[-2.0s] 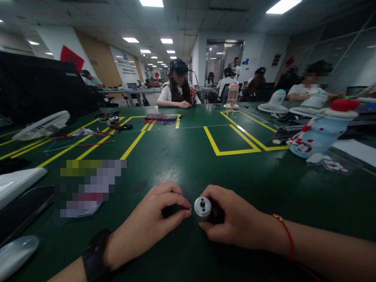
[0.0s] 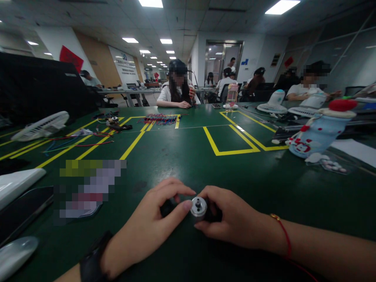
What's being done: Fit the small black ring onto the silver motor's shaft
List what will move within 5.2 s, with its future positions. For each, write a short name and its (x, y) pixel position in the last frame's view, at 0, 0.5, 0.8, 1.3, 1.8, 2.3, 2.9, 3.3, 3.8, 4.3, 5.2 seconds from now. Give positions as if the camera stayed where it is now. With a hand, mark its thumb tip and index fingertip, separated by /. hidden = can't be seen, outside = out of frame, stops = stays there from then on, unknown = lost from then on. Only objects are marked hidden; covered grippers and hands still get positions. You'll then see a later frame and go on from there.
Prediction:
small black ring: (198, 203) (189, 198) (191, 214) (189, 216) (189, 216) (193, 196) (198, 204) (202, 203) (200, 203) (195, 196) (187, 218)
left hand: (191, 201)/(198, 198) (184, 199)/(191, 200) (188, 216)/(194, 219) (175, 191)/(180, 195) (182, 228)/(189, 212) (187, 199)/(196, 195) (182, 196)/(189, 194) (168, 181)/(173, 179) (185, 213)/(191, 203) (190, 197)/(196, 198) (171, 188)/(179, 185)

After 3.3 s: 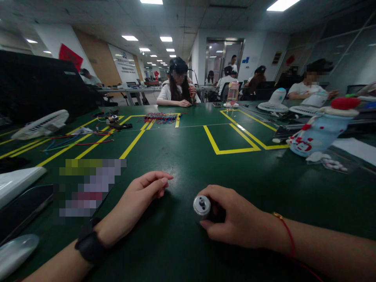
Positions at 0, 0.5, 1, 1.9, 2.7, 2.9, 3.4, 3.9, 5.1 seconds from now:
small black ring: (202, 202) (200, 202) (195, 195) (188, 216) (190, 215) (190, 194) (196, 197) (197, 202) (199, 200)
left hand: (169, 179)/(173, 178) (185, 212)/(191, 202) (190, 196)/(196, 197) (171, 187)/(179, 183) (187, 214)/(190, 216) (185, 197)/(191, 195) (191, 198)/(198, 199) (179, 195)/(185, 202) (197, 201)/(203, 204)
right hand: (208, 226)/(197, 208) (204, 226)/(197, 207) (201, 227)/(197, 210) (207, 225)/(200, 208) (203, 224)/(199, 206) (200, 228)/(197, 207) stops

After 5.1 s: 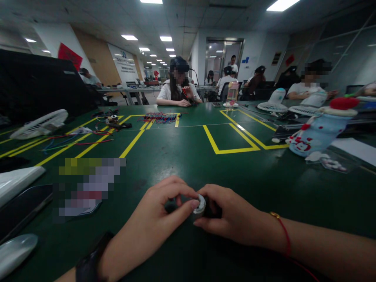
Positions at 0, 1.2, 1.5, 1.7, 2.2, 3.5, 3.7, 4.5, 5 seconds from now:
small black ring: (198, 199) (186, 216) (186, 216) (188, 211) (197, 200) (198, 201) (197, 199) (189, 214) (188, 216)
left hand: (196, 201)/(202, 203) (173, 195)/(181, 199) (179, 220)/(182, 211) (186, 214)/(186, 213) (192, 203)/(201, 204) (184, 192)/(186, 193) (192, 200)/(200, 201) (186, 212)/(191, 217) (176, 191)/(183, 194)
right hand: (199, 226)/(197, 208) (207, 224)/(201, 208) (208, 224)/(201, 208) (206, 223)/(201, 207) (201, 226)/(199, 210) (202, 224)/(197, 206) (201, 225)/(199, 209) (203, 224)/(199, 207) (206, 224)/(201, 208)

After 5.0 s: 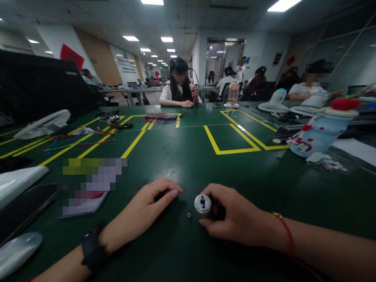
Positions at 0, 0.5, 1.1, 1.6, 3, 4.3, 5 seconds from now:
small black ring: (189, 215) (189, 215) (197, 198) (199, 201) (195, 193) (189, 215) (193, 196)
left hand: (178, 191)/(184, 194) (172, 206)/(180, 202) (192, 199)/(200, 198) (181, 193)/(187, 196) (188, 193)/(195, 194) (174, 191)/(181, 192) (189, 198)/(194, 198)

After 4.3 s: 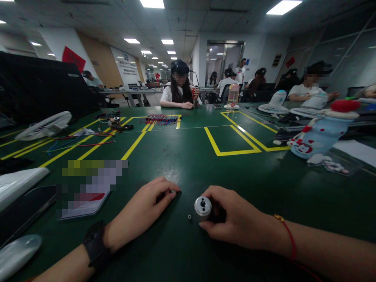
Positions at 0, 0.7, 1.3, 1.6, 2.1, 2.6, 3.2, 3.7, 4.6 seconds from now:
small black ring: (190, 217) (194, 198) (200, 203) (200, 204) (201, 204) (200, 202) (190, 210) (189, 216) (192, 216)
left hand: (175, 193)/(182, 194) (190, 200)/(195, 200) (197, 203)/(207, 200) (183, 191)/(187, 197) (179, 187)/(181, 192) (196, 205)/(203, 197) (187, 210)/(194, 211) (180, 193)/(185, 196) (188, 218)/(192, 218)

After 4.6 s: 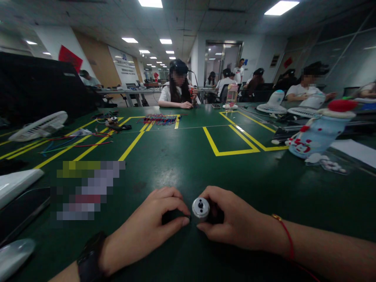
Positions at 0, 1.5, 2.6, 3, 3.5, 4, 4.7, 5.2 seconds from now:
small black ring: (190, 218) (200, 205) (193, 197) (190, 217) (188, 218) (188, 218) (197, 204) (198, 206)
left hand: (186, 220)/(190, 220) (170, 182)/(173, 184) (189, 197)/(194, 199) (187, 216)/(192, 221) (170, 191)/(177, 191) (179, 222)/(187, 205) (193, 205)/(202, 207) (178, 195)/(181, 203)

